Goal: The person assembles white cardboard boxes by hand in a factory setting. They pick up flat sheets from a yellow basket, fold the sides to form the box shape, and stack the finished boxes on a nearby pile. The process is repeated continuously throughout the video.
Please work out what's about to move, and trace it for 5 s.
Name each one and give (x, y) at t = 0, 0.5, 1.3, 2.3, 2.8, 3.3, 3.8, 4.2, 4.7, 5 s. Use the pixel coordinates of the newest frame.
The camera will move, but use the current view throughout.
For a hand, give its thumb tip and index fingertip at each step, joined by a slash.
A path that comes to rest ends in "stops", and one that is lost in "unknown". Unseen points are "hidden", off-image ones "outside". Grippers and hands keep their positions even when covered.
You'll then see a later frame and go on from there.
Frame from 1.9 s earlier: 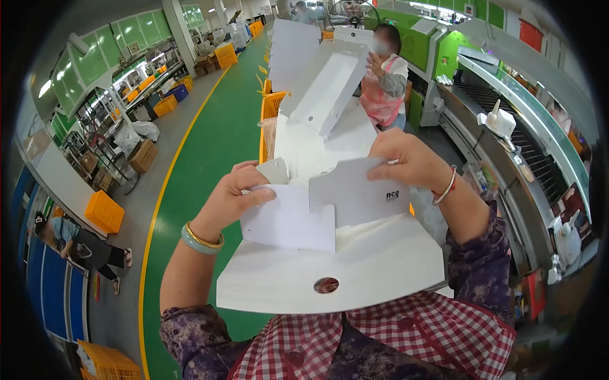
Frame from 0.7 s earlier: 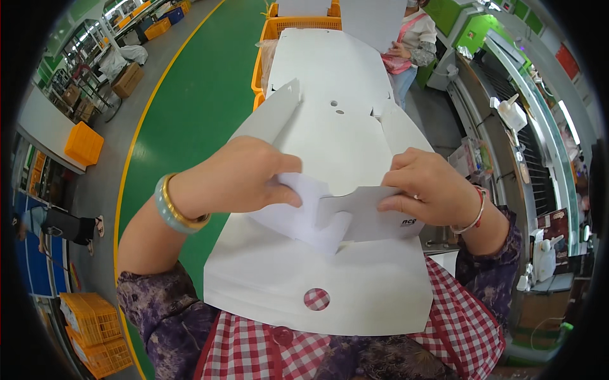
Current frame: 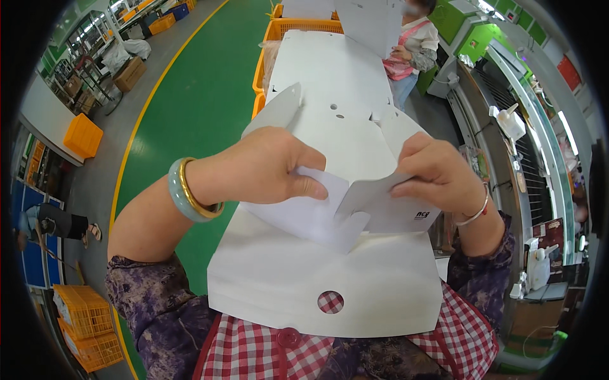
white cardboard box: (328, 209) (334, 211) (341, 206) (354, 205) (347, 207) (347, 167) (329, 123) (323, 130) (319, 120) (319, 119)
left hand: (322, 193)/(311, 179) (331, 207)/(316, 190) (322, 204)/(301, 195) (276, 210)/(229, 116) (245, 214)/(228, 144) (258, 207)/(244, 159) (269, 170)/(268, 165) (270, 186)/(269, 183) (297, 204)/(298, 198) (300, 204)/(293, 201)
right hand: (391, 201)/(401, 186) (393, 216)/(398, 201) (383, 215)/(399, 206) (416, 235)/(441, 170) (413, 250)/(425, 203) (401, 220)/(411, 205) (364, 188)/(369, 186) (357, 188)/(362, 185) (351, 191)/(353, 181) (349, 207)/(354, 198)

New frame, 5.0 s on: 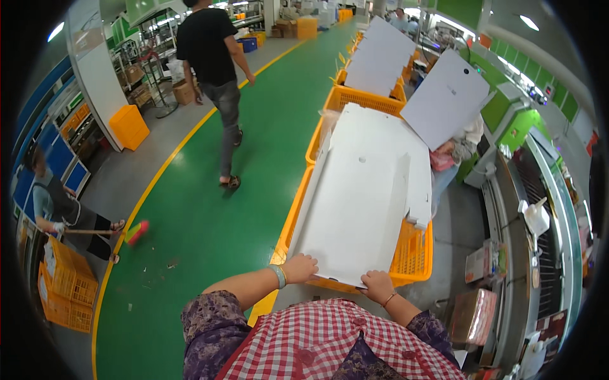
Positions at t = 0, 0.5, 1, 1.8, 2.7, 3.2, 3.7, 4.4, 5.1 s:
white cardboard box: (354, 204) (352, 204) (357, 211) (359, 220) (354, 224) (355, 224) (355, 223) stops
left hand: (315, 277)/(309, 273) (318, 278)/(312, 271) (315, 285)/(310, 274) (303, 279)/(299, 271) (293, 284)/(292, 278) (294, 282)/(294, 279) (296, 286)/(294, 283) (297, 280)/(295, 277) (334, 266)/(331, 256)
right hand: (359, 290)/(366, 284) (358, 285)/(367, 280) (365, 300)/(373, 295) (363, 303)/(370, 298) (361, 306)/(364, 300) (364, 303)/(364, 297) (365, 302)/(366, 300) (364, 300)/(365, 298) (338, 299)/(341, 296)

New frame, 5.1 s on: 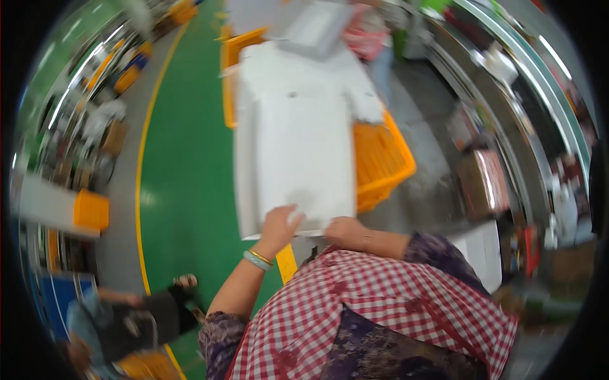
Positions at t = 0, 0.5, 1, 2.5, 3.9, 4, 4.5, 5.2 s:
white cardboard box: (297, 157) (293, 148) (280, 117) (331, 185) (313, 221) (315, 222) (319, 228) (311, 208)
left hand: (302, 218)/(294, 208) (296, 179)/(294, 170) (189, 197)/(192, 192) (233, 189)/(225, 191) (275, 184)/(270, 183) (281, 184)/(277, 183) (290, 193)/(278, 194) (258, 200)/(249, 186)
right hand: (330, 242)/(331, 239) (281, 240)/(282, 237) (390, 126)/(380, 117) (398, 89)/(388, 103) (333, 151)/(336, 146) (332, 168)/(336, 159) (342, 210)/(346, 190) (347, 163)/(345, 148)

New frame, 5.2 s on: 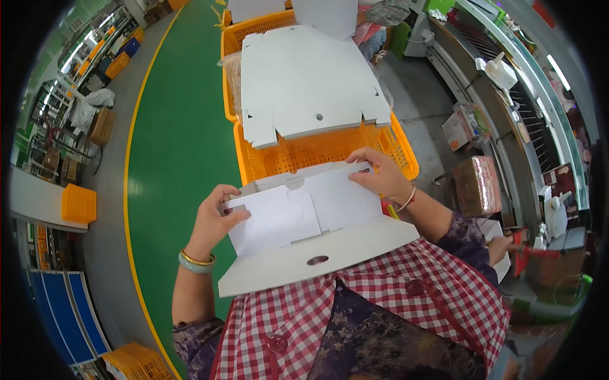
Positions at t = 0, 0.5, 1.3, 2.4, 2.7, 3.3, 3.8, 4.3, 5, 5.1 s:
white cardboard box: (309, 228) (257, 107) (284, 203) (283, 164) (297, 181) (307, 195) (275, 105) (283, 163) (291, 150) (291, 147)
left hand: (247, 216)/(237, 198) (159, 139)/(164, 126) (187, 213)/(194, 212) (179, 229)/(162, 194) (182, 190)/(182, 162) (210, 208)/(213, 203) (219, 229)/(224, 216) (252, 223)/(250, 224) (257, 206)/(258, 206) (255, 202)/(255, 202)
right hand: (354, 177)/(351, 158) (342, 99)/(333, 90) (404, 225)/(353, 184) (351, 155)/(348, 123) (347, 176)/(343, 143) (359, 199)/(354, 172) (343, 225)/(348, 217) (309, 235)/(311, 229) (307, 225)/(315, 220) (305, 224)/(311, 220)

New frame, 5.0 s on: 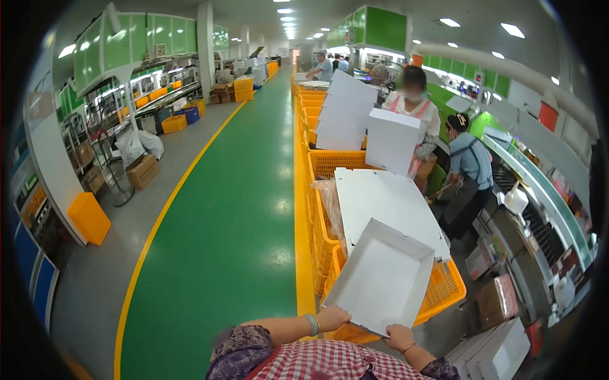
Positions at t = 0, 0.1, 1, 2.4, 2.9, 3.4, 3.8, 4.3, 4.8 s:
left hand: (345, 321)/(344, 321) (344, 317)/(342, 317) (334, 317)/(333, 315) (323, 308)/(324, 305) (322, 311)/(320, 310) (320, 310)/(321, 307) (337, 322)/(339, 320) (337, 326)/(339, 323) (322, 296)/(324, 295)
right hand: (381, 339)/(388, 335) (380, 339)/(387, 335) (370, 347)/(376, 344) (374, 356)/(372, 356) (374, 358)/(374, 359) (368, 355)/(370, 349) (369, 350)/(372, 347) (354, 339)/(358, 339) (357, 337)/(358, 338)

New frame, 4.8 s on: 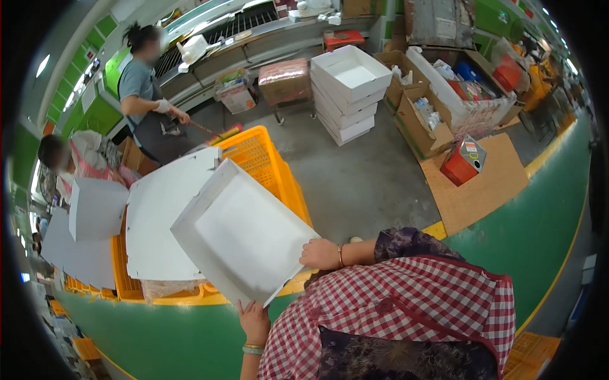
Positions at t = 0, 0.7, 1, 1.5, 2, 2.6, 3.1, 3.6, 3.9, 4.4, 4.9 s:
white cardboard box: (245, 233) (326, 72) (346, 41) (352, 61) (347, 67) stops
left hand: (266, 308)/(263, 307) (334, 116)/(326, 119) (353, 68)/(345, 70) (352, 81)/(347, 82) (354, 92)/(348, 96) (356, 94)/(350, 90) (373, 172)/(364, 171) (332, 258)/(327, 260) (261, 285)/(259, 283) (212, 276)/(214, 281) (212, 260)/(214, 269)
right hand: (308, 265)/(310, 264) (419, 160)/(417, 149) (435, 171)/(435, 167) (431, 140)/(430, 142) (395, 75)/(395, 77) (388, 81)/(386, 81) (405, 124)/(407, 127) (339, 198)/(338, 198) (289, 222)/(290, 223) (230, 211)/(235, 215) (224, 240)/(230, 239)

